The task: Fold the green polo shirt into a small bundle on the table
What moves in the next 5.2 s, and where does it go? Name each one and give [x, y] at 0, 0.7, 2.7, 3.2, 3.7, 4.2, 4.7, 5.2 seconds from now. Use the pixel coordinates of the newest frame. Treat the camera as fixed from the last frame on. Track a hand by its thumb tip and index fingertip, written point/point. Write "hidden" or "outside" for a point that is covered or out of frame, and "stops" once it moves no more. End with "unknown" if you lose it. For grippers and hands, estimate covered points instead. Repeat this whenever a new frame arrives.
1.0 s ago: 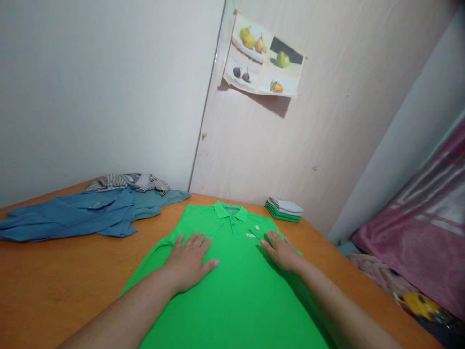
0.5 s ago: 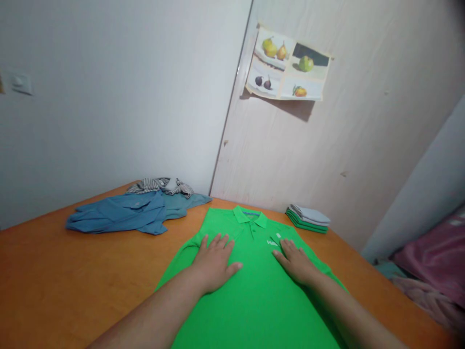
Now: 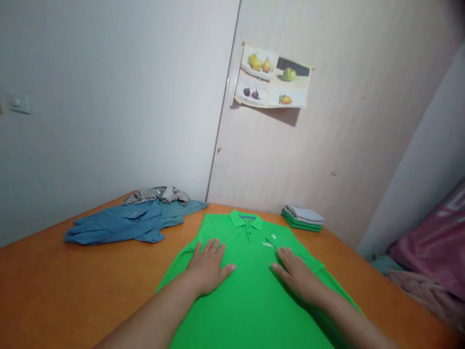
green polo shirt: [248, 291] [248, 291] outside [265, 332] [278, 308] [265, 280] [253, 270] [252, 263]
right hand: [272, 267]/[276, 252] [298, 300]/[298, 278] outside unknown

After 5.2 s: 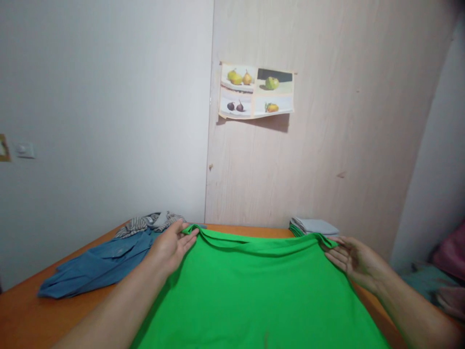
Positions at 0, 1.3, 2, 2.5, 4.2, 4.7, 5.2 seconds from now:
green polo shirt: [260, 296] [258, 290] [252, 290] [253, 292] [258, 307] [259, 315] [261, 328]
left hand: [184, 223]/[186, 224] [232, 241]/[233, 243] [247, 259]/[242, 248] [247, 258]/[241, 246] [166, 277]/[161, 290] [166, 310]/[153, 320] [178, 315]/[178, 305]

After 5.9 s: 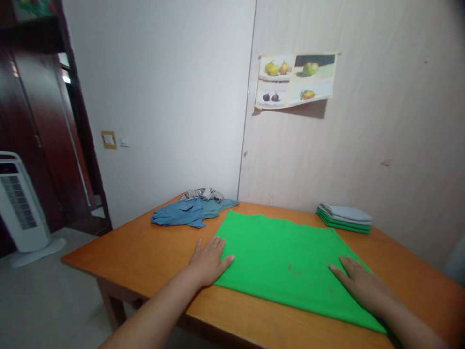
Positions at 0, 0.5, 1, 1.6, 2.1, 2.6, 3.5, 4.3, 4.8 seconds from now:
left hand: [234, 256]/[226, 241] [248, 262]/[241, 245] [278, 256]/[270, 241] [280, 263]/[270, 245] [284, 269]/[278, 251] unknown
right hand: [332, 270]/[341, 259] [330, 268]/[340, 258] [330, 268]/[340, 258] [329, 267]/[338, 258] [306, 271]/[308, 253] [325, 265]/[333, 256] [334, 269]/[344, 261] [282, 248]/[288, 239] [276, 235]/[283, 228]

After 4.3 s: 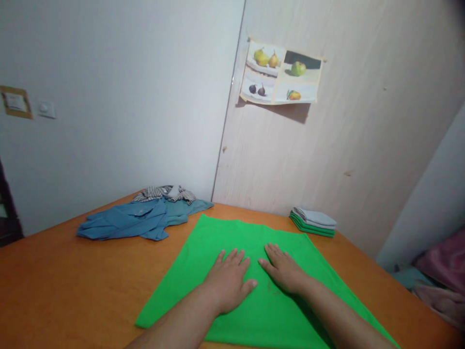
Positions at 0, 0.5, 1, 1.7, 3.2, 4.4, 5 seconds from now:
right hand: [259, 261]/[265, 247] [252, 244]/[259, 234] [252, 236]/[259, 229] [238, 238]/[242, 228] [262, 232]/[269, 228] [293, 239]/[302, 240] [301, 254]/[313, 252]

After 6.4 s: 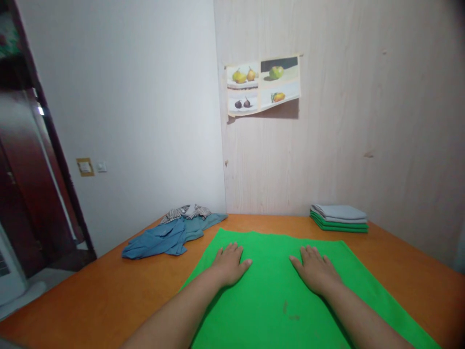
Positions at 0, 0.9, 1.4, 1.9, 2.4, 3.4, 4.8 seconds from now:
left hand: [252, 260]/[243, 249] [268, 248]/[259, 238] [262, 247]/[254, 236] [255, 243]/[246, 236] [248, 241]/[239, 235] [267, 247]/[258, 236] [268, 249]/[262, 238]

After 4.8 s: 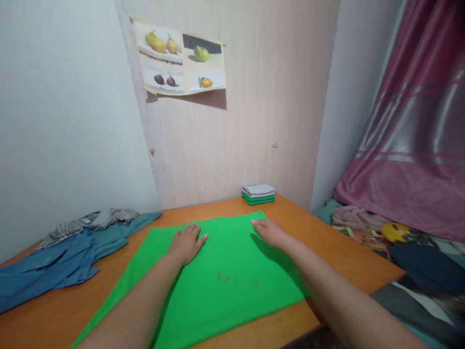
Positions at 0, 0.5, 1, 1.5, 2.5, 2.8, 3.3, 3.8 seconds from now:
green polo shirt: [211, 269] [211, 269] [211, 269] [209, 269] [225, 252] [214, 258] [217, 231] [210, 243]
left hand: [206, 236]/[201, 228] [243, 251]/[242, 242] [297, 287]/[297, 285] [325, 301]/[298, 274] [245, 154]/[246, 160] [218, 138]/[218, 142] [140, 128]/[141, 127] [112, 157]/[106, 161]
right hand: [252, 221]/[251, 224] [301, 239]/[299, 246] [316, 273]/[322, 273] [313, 269]/[315, 273] [238, 333]/[231, 280] outside/[201, 308] [267, 262]/[256, 251] [257, 199]/[251, 197]

